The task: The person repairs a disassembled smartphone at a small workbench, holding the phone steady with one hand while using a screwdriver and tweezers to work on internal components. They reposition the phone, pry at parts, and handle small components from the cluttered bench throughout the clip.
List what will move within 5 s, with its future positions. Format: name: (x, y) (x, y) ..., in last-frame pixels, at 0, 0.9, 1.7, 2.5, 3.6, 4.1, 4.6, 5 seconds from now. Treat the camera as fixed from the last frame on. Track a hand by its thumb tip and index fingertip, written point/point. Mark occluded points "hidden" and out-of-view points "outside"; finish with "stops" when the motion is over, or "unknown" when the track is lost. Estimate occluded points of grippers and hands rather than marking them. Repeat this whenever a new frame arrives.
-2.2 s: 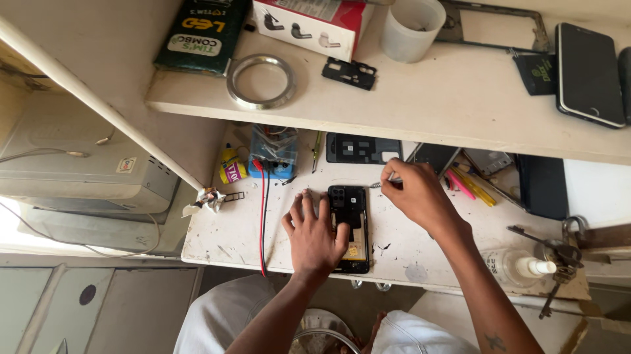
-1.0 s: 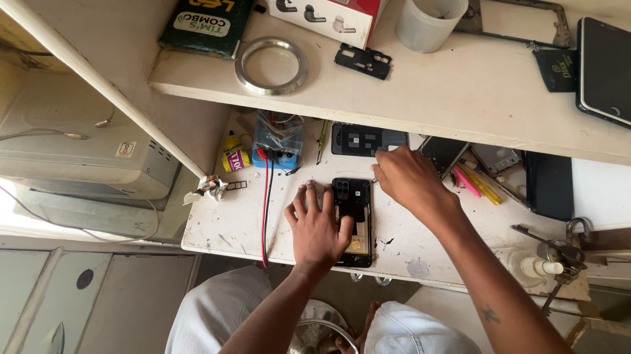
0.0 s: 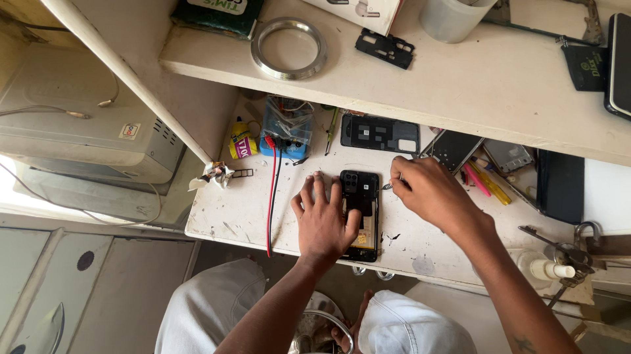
silver precision screwdriver: (391, 184) (387, 185) (393, 182) (385, 167) (374, 172) (375, 163) stops
right hand: (391, 179)/(400, 180) (388, 176)/(399, 181) (390, 180)/(395, 179) (383, 168)/(386, 165) (376, 165)/(381, 167) (373, 160)/(377, 160) stops

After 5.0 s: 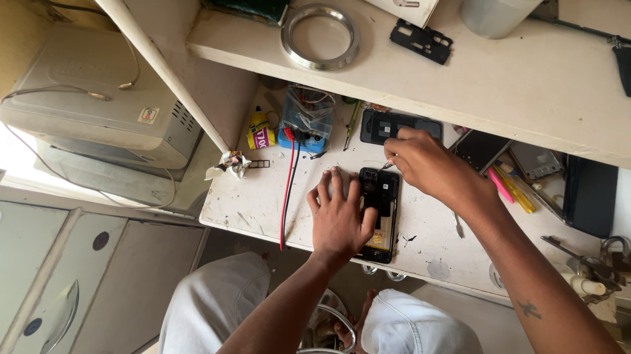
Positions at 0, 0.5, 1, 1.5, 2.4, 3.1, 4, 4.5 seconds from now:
right hand: (391, 159)/(394, 159) (384, 164)/(396, 166) (380, 168)/(404, 169) (391, 166)/(390, 162) (376, 158)/(389, 146) (381, 164)/(386, 152) (389, 164)/(385, 151) (388, 159)/(387, 152)

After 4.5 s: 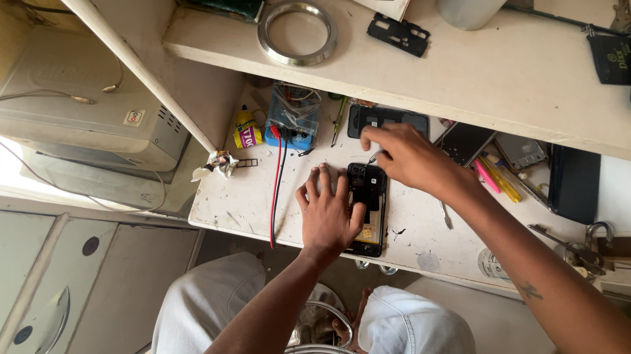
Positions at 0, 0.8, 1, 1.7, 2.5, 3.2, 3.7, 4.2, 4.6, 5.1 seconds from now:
silver precision screwdriver: (377, 155) (375, 159) (376, 155) (374, 154) (367, 154) (363, 157) (360, 159) (365, 153) (361, 157) (366, 154)
right hand: (375, 154)/(373, 146) (370, 154)/(377, 148) (370, 155)/(363, 138) (374, 151)/(369, 142) (364, 153)/(368, 153) (357, 151)/(359, 154) (356, 156)/(366, 151) (363, 156)/(366, 148) (359, 147)/(374, 146) (360, 154)/(365, 143)

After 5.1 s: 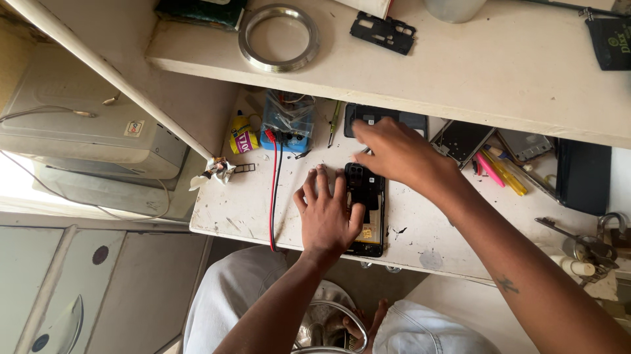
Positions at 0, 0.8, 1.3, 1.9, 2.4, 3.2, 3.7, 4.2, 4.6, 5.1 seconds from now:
right hand: (358, 153)/(362, 142) (358, 143)/(367, 144) (354, 148)/(360, 142) (362, 158)/(366, 153) (358, 157)/(366, 156) (351, 162)/(351, 156) (359, 145)/(364, 150) (355, 138)/(357, 142) (356, 148)/(358, 145) (355, 151)/(361, 142)

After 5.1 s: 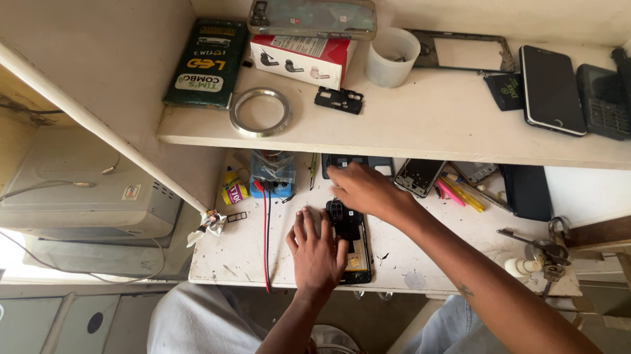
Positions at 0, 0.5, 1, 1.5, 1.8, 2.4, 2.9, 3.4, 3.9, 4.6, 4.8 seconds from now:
silver precision screwdriver: (335, 186) (340, 193) (334, 191) (335, 195) (340, 184) (394, 216) (399, 217) (399, 216) (401, 221) (387, 217) (387, 217)
left hand: (342, 240)/(320, 210) (339, 238)/(320, 221) (338, 240)/(321, 220) (341, 240)/(320, 222) (342, 240)/(320, 222) (339, 226)/(324, 199) (334, 218)/(331, 203) (327, 214)/(326, 203) (333, 220)/(329, 200) (337, 228)/(336, 209) (337, 229)/(336, 209)
right hand: (335, 191)/(338, 183) (341, 193)/(345, 188) (337, 184)/(337, 180) (340, 189)/(349, 189) (347, 186)/(346, 181) (389, 227)/(391, 217) (388, 227)/(390, 218) (388, 227)/(388, 220) (383, 228)/(387, 221) (412, 229)/(419, 230) (403, 216)/(399, 220)

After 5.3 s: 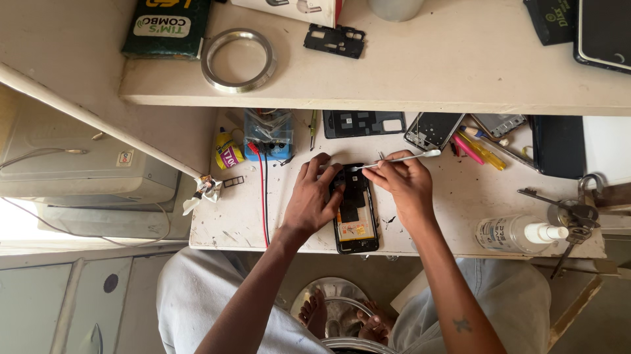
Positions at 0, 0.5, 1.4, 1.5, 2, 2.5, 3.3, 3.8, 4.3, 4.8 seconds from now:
thin metal pry spudger: (394, 160) (392, 157) (386, 142) (385, 144) (379, 144) (389, 150) (393, 176) (391, 162) (367, 147) (372, 149)
right hand: (384, 164)/(387, 164) (386, 157)/(385, 162) (376, 146)/(375, 150) (377, 143)/(375, 148) (374, 142)/(371, 148) (375, 153)/(373, 157) (381, 172)/(376, 174) (377, 160)/(373, 165) (370, 140)/(368, 145) (371, 144)/(370, 149)

